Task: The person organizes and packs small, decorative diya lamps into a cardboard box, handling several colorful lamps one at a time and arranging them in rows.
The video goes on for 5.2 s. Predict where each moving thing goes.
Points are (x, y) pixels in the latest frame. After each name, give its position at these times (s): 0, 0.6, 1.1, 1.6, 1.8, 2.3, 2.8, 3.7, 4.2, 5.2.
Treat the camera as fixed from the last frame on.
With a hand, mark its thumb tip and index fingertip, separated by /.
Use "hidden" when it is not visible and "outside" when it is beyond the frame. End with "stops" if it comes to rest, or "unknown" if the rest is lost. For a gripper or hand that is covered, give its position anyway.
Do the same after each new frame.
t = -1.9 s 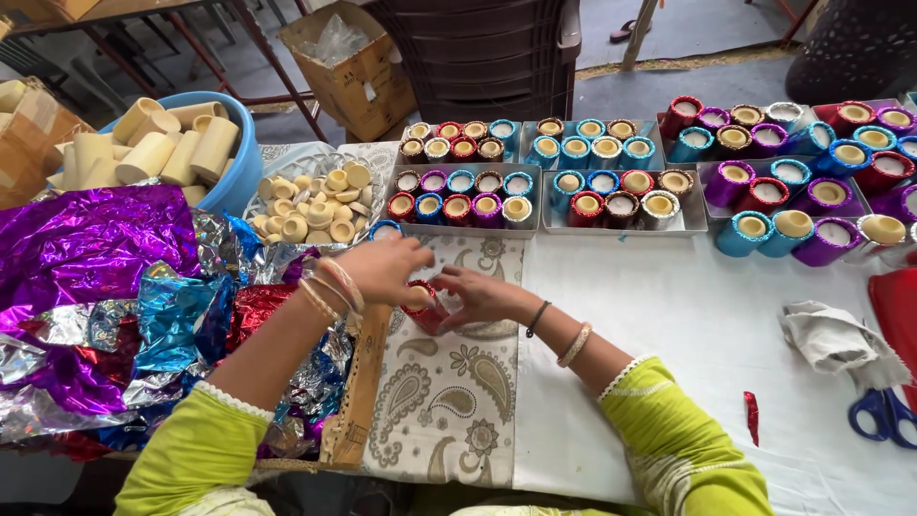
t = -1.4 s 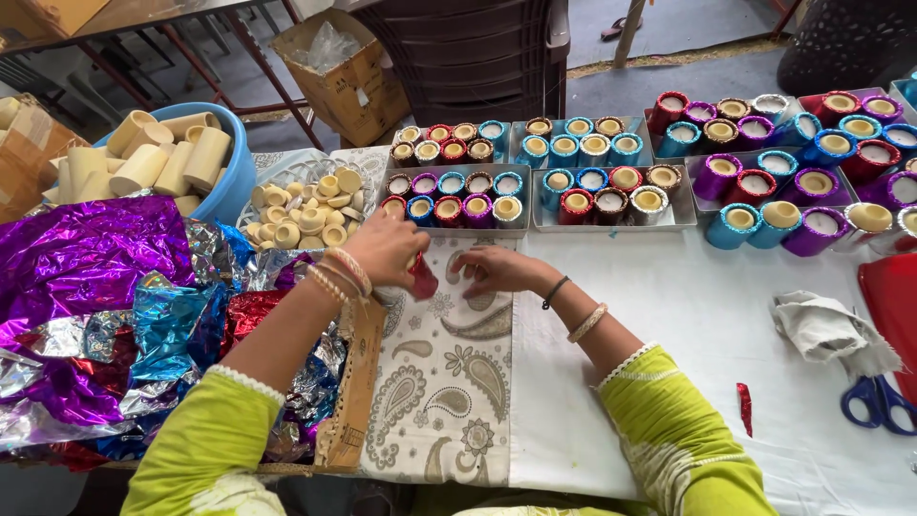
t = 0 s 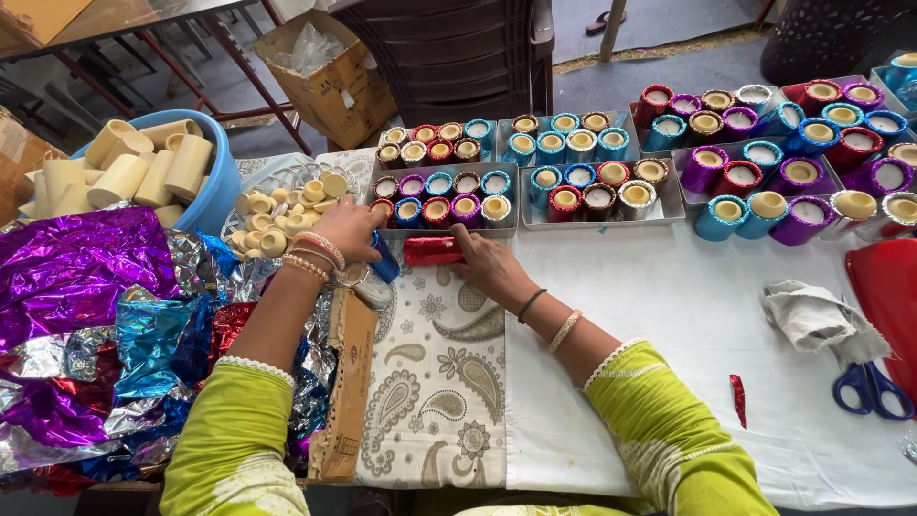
blue foil-wrapped cylinder lamp: (381, 258) (385, 250) (384, 250) (441, 234) (478, 225) (586, 109) (597, 103) (575, 125) (584, 128) (445, 221)
left hand: (375, 260)/(375, 224) (385, 249)/(383, 210) (381, 252)/(382, 220) (424, 250)/(426, 199) (469, 247)/(480, 178) (533, 101)/(519, 77) (590, 250)/(583, 248) (591, 250)/(590, 253) (579, 250)/(585, 258) (475, 223)/(436, 192)
right hand: (452, 269)/(459, 233) (451, 267)/(452, 231) (458, 267)/(455, 229) (450, 261)/(456, 213) (458, 264)/(454, 202) (562, 162)/(578, 123) (574, 136)/(596, 109) (568, 146)/(585, 123) (569, 144)/(584, 119) (494, 268)/(487, 218)

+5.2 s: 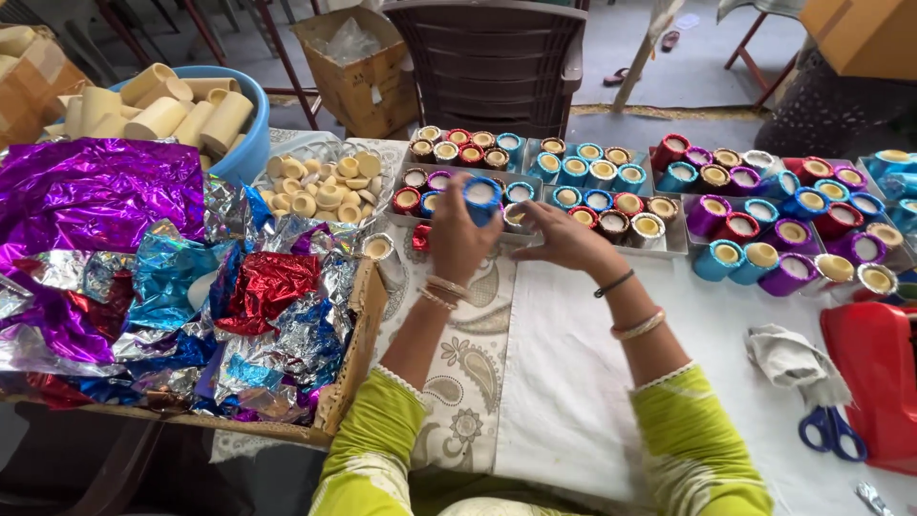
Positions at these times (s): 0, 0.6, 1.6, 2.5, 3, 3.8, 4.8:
red foil-wrapped cylinder lamp: (421, 238) (421, 238) (444, 232) (453, 240) (450, 240) (445, 240) (433, 218)
blue foil-wrapped cylinder lamp: (481, 201) (410, 190) (400, 208) stops
left hand: (501, 213)/(472, 177) (413, 203)/(393, 176) (450, 243)/(474, 212) (435, 257)/(452, 221) (426, 228)/(448, 216) (431, 237)/(448, 229) (580, 253)/(602, 246)
right hand: (509, 259)/(510, 212) (590, 293)/(587, 269) (586, 291)/(586, 282) (586, 293)/(588, 283) (589, 294)/(589, 284) (590, 296)/(593, 284) (630, 262)/(634, 251)

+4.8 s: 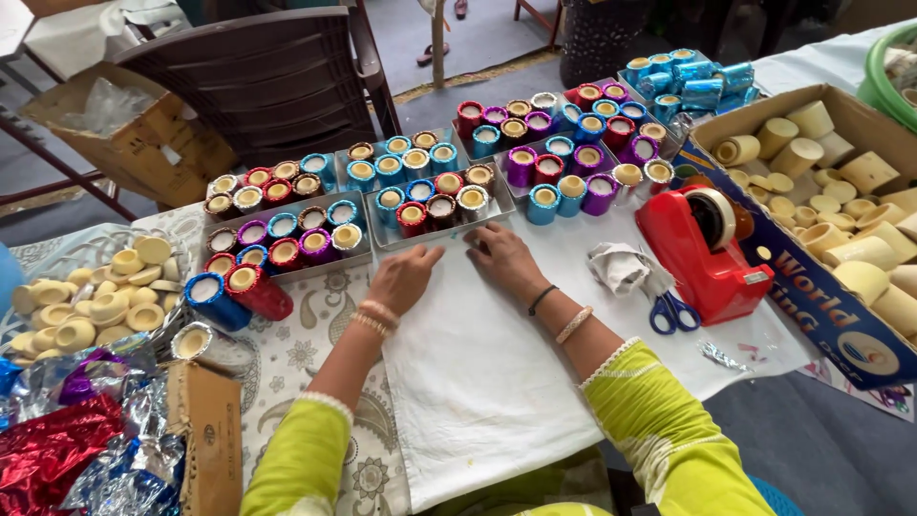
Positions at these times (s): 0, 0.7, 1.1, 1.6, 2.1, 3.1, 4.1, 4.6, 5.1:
red foil-wrapped cylinder lamp: (259, 292) (259, 292) (259, 292) (259, 292) (259, 292) (259, 292) (286, 276) (263, 271) (271, 283)
left hand: (423, 263)/(439, 248) (452, 265)/(453, 262) (460, 275)/(455, 275) (492, 306)/(482, 306) (484, 300)/(478, 298) (395, 282)/(389, 268) (476, 289)/(478, 288) (472, 302)/(477, 288) (403, 322)/(404, 307)
right hand: (468, 253)/(468, 241) (469, 251)/(469, 242) (467, 257)/(464, 246) (471, 260)/(468, 250) (408, 268)/(400, 260) (260, 286)/(220, 258) (281, 300)/(257, 257) (265, 281)/(242, 245) (271, 297)/(243, 265)

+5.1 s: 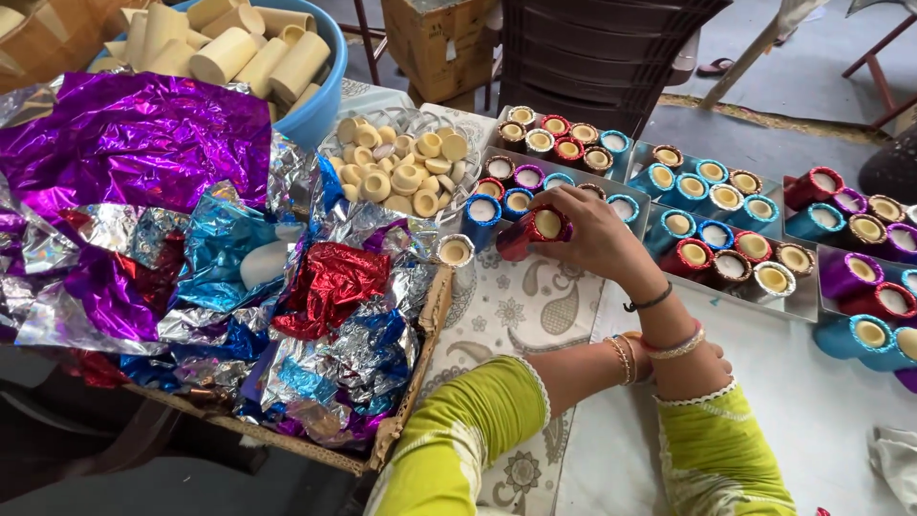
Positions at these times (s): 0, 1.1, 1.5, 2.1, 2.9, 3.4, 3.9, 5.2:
red foil-wrapped cylinder lamp: (532, 234) (518, 242) (511, 244) (501, 248) (512, 256) stops
white wicker basket of cream discs: (400, 168) (400, 168) (400, 168) (400, 168) (416, 160) (441, 147) (434, 153) (434, 153)
left hand: (586, 334)/(597, 321) (700, 391)/(704, 372) (693, 388)/(698, 371) (693, 386)/(697, 369) (724, 395)/(734, 379) (741, 386)/(730, 377) (729, 387)/(742, 381) (737, 402)/(728, 387)
right hand: (532, 249)/(531, 207) (512, 256)/(513, 214) (503, 259)/(501, 213) (492, 266)/(487, 217) (490, 159)/(491, 137) (520, 129)/(524, 112) (534, 174)/(539, 190) (445, 240)/(448, 240)

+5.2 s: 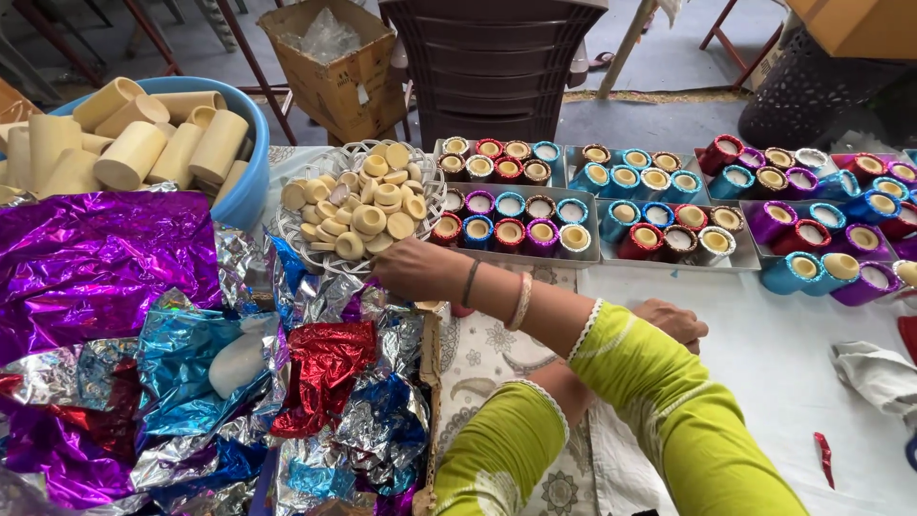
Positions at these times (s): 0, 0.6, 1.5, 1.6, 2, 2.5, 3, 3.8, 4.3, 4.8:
red foil-wrapped cylinder lamp: (461, 308) (461, 308) (461, 308) (461, 308) (461, 308) (454, 283) (430, 263) (430, 264) (434, 276) (434, 276)
left hand: (698, 354)/(686, 342) (692, 359)/(684, 345) (695, 343)/(685, 339) (695, 344)/(685, 340) (689, 357)/(684, 341) (680, 349)/(683, 333) (685, 344)/(675, 336) (679, 344)/(673, 342) (671, 347)/(666, 330) (657, 346)/(649, 336)
right hand: (391, 282)/(395, 280) (377, 299)/(351, 280) (391, 298)/(374, 295) (394, 300)/(368, 292) (412, 305)/(378, 267) (468, 300)/(442, 240) (430, 282)/(418, 230) (423, 280)/(413, 234) (575, 278)/(580, 220) outside

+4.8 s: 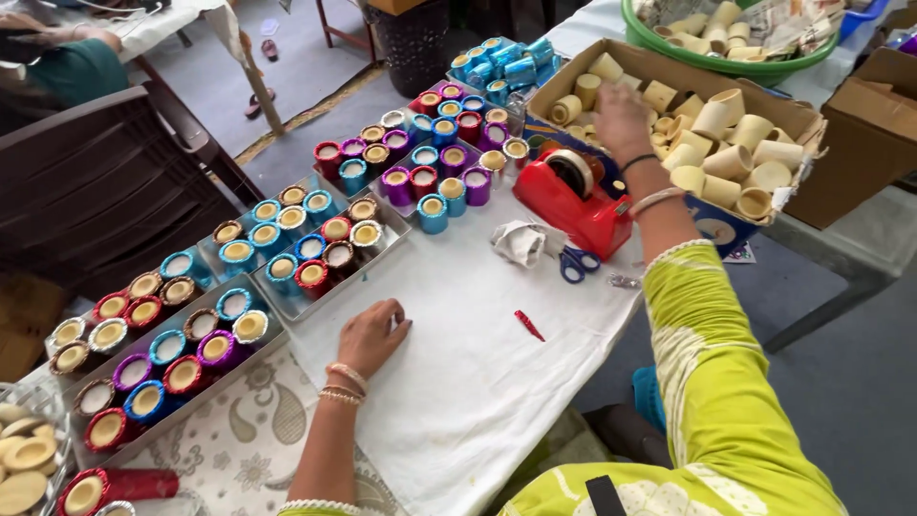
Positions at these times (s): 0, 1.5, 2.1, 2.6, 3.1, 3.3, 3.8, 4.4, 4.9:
unwrapped cream cylinder cup: hidden (352, 306) (338, 301) (336, 301) (340, 300) (339, 301) (336, 301) (331, 302) (328, 299)
left hand: (408, 325)/(398, 322) (340, 304)/(351, 277) (324, 297)/(330, 282) (331, 299)/(328, 294) (340, 299)/(332, 296) (337, 299)/(331, 296) (332, 299)/(326, 298) (327, 299)/(323, 298) (325, 299)/(318, 299)
right hand: (591, 120)/(599, 98) (382, 267)/(374, 251) (356, 313)/(362, 294) (355, 306)/(353, 284) (356, 301)/(360, 278) (354, 299)/(356, 277) (355, 297)/(355, 278) (353, 306)/(349, 281) (355, 300)/(349, 283)

